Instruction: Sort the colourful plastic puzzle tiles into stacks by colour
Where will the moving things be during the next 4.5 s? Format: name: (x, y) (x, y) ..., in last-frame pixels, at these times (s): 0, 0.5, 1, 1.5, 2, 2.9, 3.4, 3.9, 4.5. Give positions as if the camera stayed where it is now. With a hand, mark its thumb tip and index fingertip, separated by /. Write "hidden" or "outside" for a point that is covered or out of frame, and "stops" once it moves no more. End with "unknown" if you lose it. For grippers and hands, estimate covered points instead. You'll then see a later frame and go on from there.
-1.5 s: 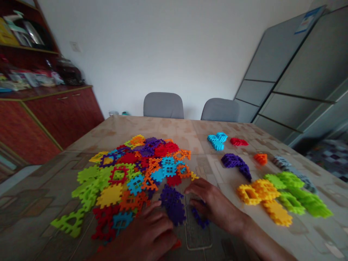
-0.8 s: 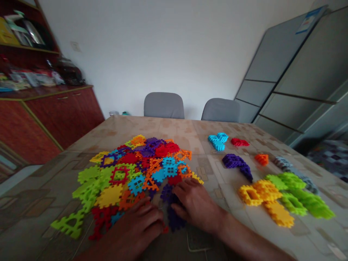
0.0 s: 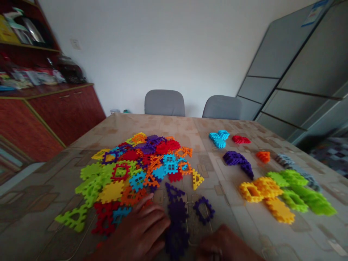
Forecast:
purple triangle tile: (173, 192) (173, 192) (172, 190) (172, 190) (173, 189) (172, 186) (170, 185) (174, 186) (174, 186)
left hand: (167, 229)/(173, 224) (176, 245)/(182, 247) (175, 249)/(177, 242) (172, 242)/(175, 240) (171, 240)/(179, 239) (164, 231)/(174, 231) (140, 173)/(145, 159) (153, 154)/(154, 145) (148, 174)/(155, 163)
right hand: outside (183, 200)/(177, 202) (181, 192)/(174, 191) (179, 194)/(167, 191) (183, 196)/(170, 188) (182, 217)/(172, 203) (180, 201)/(170, 193) (188, 190)/(174, 186) (186, 178)/(177, 177)

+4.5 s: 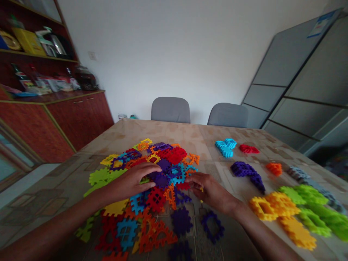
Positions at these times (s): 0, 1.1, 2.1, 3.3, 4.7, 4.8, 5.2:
purple square frame tile: hidden hidden (220, 221) (238, 246) outside outside (210, 237)
left hand: (155, 182)/(162, 171) (152, 183)/(160, 175) (153, 184)/(160, 175) (150, 178)/(157, 170) (141, 162)/(148, 157) (142, 163)/(148, 158) (148, 170)/(153, 165)
right hand: (193, 189)/(184, 187) (180, 184)/(182, 182) (225, 229)/(205, 219) (248, 257)/(222, 243) unknown

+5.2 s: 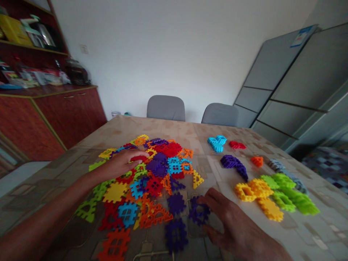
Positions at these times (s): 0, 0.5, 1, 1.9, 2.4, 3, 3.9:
purple square frame tile: (200, 212) (199, 205) (199, 205) (202, 205) stops
solid purple square tile: (159, 170) (159, 170) (159, 169) (155, 170) (150, 169) (158, 177) (178, 203)
left hand: (146, 161)/(149, 158) (146, 163)/(150, 161) (152, 168)/(159, 159) (149, 171)/(159, 161) (148, 174)/(157, 163) (159, 187)/(171, 161) (178, 216)/(187, 189)
right hand: (208, 227)/(196, 209) (205, 219)/(197, 196) (202, 216)/(193, 196) (204, 217)/(193, 197) (205, 215)/(193, 197) (207, 217)/(193, 197) (210, 218)/(195, 193)

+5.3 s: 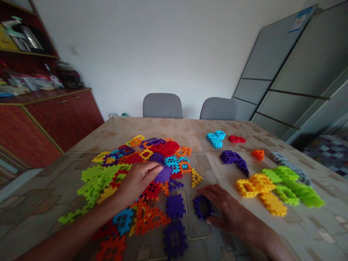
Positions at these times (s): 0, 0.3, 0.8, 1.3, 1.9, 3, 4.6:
purple open square tile: hidden hidden hidden hidden hidden (163, 174) (208, 202)
solid purple square tile: (163, 174) (178, 199) (181, 201) (177, 205) (177, 209) stops
left hand: (161, 168)/(159, 178) (175, 188)/(174, 197) (182, 214)/(186, 190) (171, 219)/(182, 192) (176, 225)/(183, 194) (159, 180)/(163, 155) (166, 216)/(179, 204)
right hand: (209, 219)/(196, 194) (209, 219)/(196, 193) (210, 219)/(196, 191) (210, 216)/(196, 192) (211, 217)/(196, 192) (204, 202)/(198, 186) (206, 211)/(198, 188)

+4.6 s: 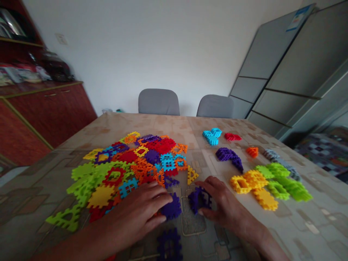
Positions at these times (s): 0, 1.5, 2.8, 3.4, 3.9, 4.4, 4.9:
solid purple square tile: (152, 156) (152, 156) (152, 156) (154, 153) (164, 186) (172, 208) (170, 208)
right hand: (201, 208)/(193, 185) (202, 216)/(191, 186) (206, 216)/(191, 187) stops

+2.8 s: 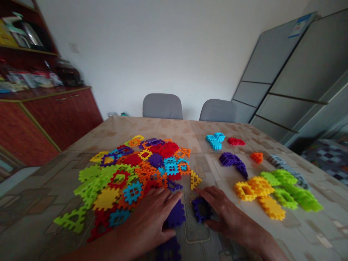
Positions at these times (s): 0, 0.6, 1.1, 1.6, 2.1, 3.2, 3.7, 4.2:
solid purple square tile: (156, 159) (157, 157) (168, 190) (175, 213) stops
purple triangle tile: hidden hidden (157, 162) (157, 162) (158, 164) hidden hidden (158, 194)
left hand: (170, 231)/(181, 196) (161, 159)/(159, 152) (163, 195)/(174, 169) (167, 228)/(183, 193) (160, 169)/(164, 163) (134, 180)/(140, 181) (149, 193)/(152, 190) (154, 186)/(158, 183)
right hand: (210, 223)/(195, 192) (209, 224)/(194, 194) (210, 224)/(194, 193) (210, 224)/(194, 193) (210, 225)/(194, 193) (206, 206)/(197, 190) stops

